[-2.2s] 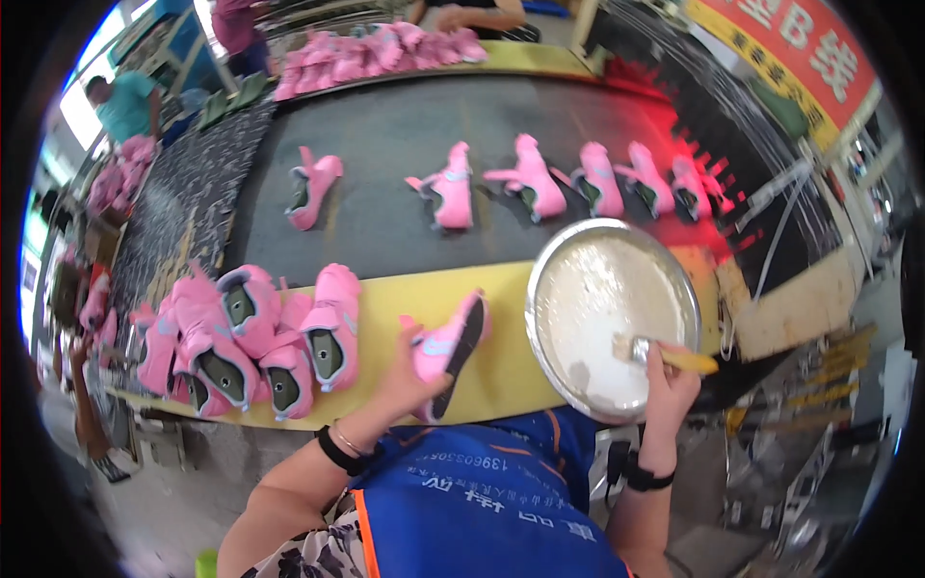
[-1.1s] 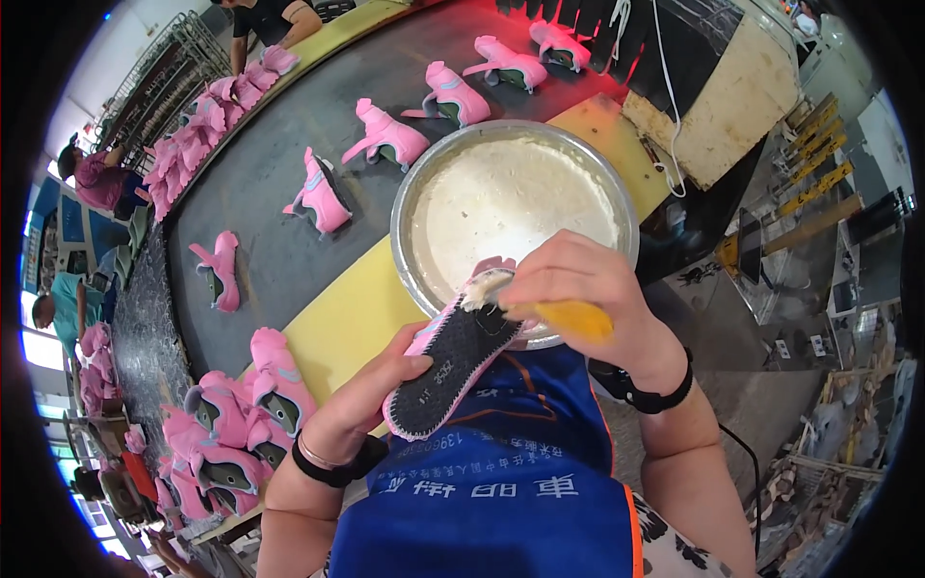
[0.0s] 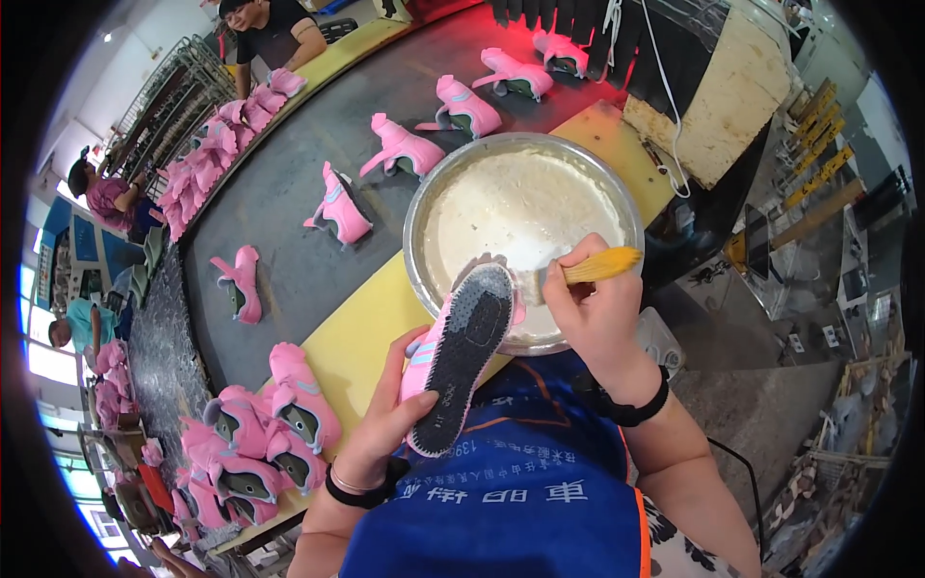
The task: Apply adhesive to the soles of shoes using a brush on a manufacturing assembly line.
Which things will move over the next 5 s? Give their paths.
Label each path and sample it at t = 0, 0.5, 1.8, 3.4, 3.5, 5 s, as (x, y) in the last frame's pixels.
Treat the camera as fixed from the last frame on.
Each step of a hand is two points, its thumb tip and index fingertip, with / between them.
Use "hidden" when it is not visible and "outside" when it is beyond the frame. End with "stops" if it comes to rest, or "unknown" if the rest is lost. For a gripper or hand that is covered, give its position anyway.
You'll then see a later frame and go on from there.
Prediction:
yellow-handled glue brush: (578, 272) (565, 256) (554, 232) (575, 274) (576, 273) (579, 267)
pink shoe with black sole: (462, 354) (462, 346) (444, 356) (297, 232) stops
pink shoe with black sole: (243, 285) (243, 285) (243, 285) (260, 265) (260, 266) (395, 367)
left hand: (437, 395)/(432, 329) (447, 390)/(419, 316) (421, 400)/(406, 327) (269, 281)/(265, 282) (269, 279)/(267, 280) (387, 406)/(351, 383)
right hand: (546, 265)/(560, 273) (540, 251)/(558, 262) (516, 233)/(529, 234) (562, 270)/(569, 265) (560, 270)/(568, 265) (565, 263)/(571, 252)

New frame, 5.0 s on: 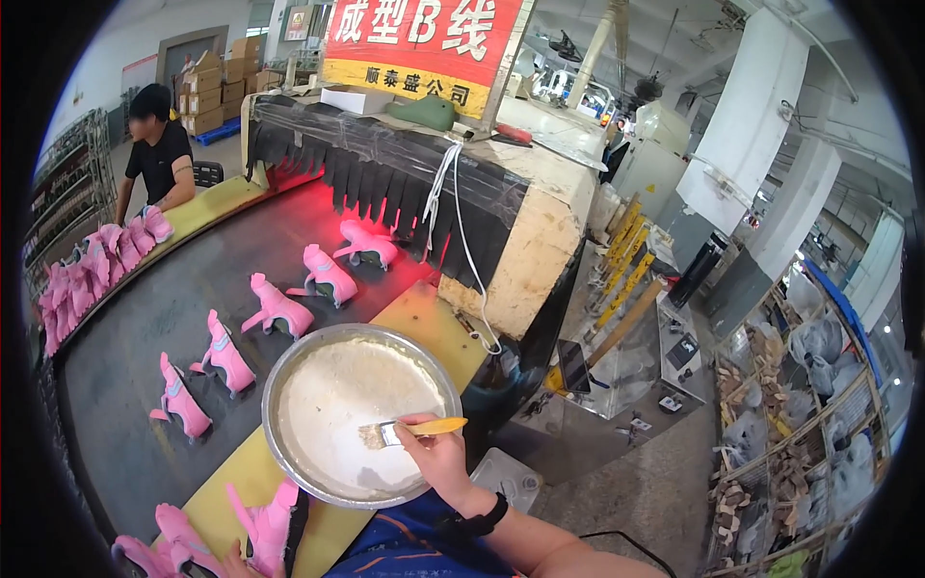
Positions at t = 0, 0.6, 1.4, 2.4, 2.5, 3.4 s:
yellow-handled glue brush: (410, 431) (406, 421) (399, 463) (379, 446) (389, 441) (386, 455)
pink shoe with black sole: (275, 529) (281, 537) (332, 511) (321, 520) (320, 519) (308, 498)
left hand: (277, 565)/(237, 545) (293, 573)/(262, 528) (320, 523)/(336, 500) (312, 540)/(324, 506) (313, 541)/(316, 501) (310, 530)/(286, 477)
right hand: (398, 429)/(401, 420) (390, 426)/(396, 418) (380, 469)/(375, 458) (361, 452)/(366, 445) (366, 446)/(375, 444) (364, 452)/(377, 457)

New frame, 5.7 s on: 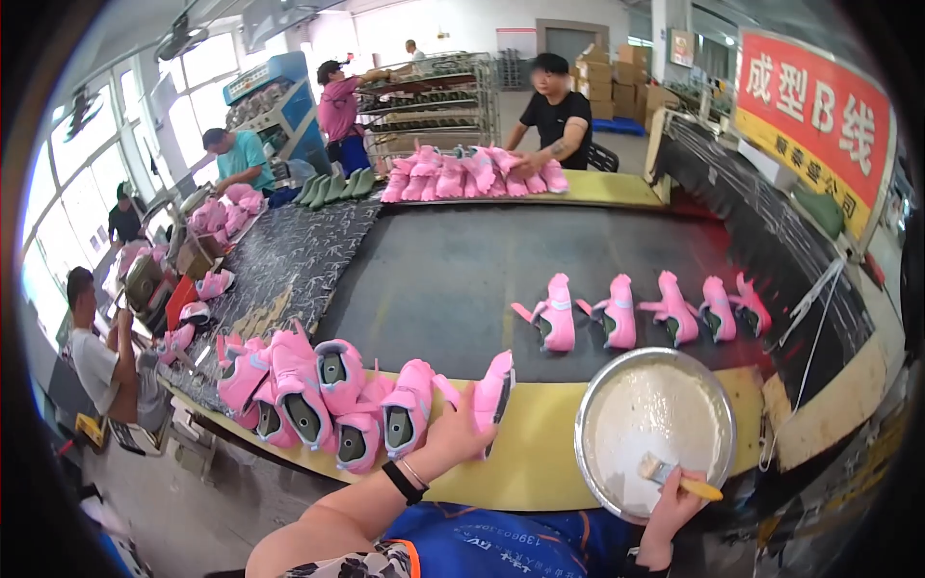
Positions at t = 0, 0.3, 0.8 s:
pink shoe with black sole: (488, 400) (483, 403) (482, 308)
left hand: (494, 429)/(464, 384) (487, 451)/(448, 426) (500, 325)/(480, 324)

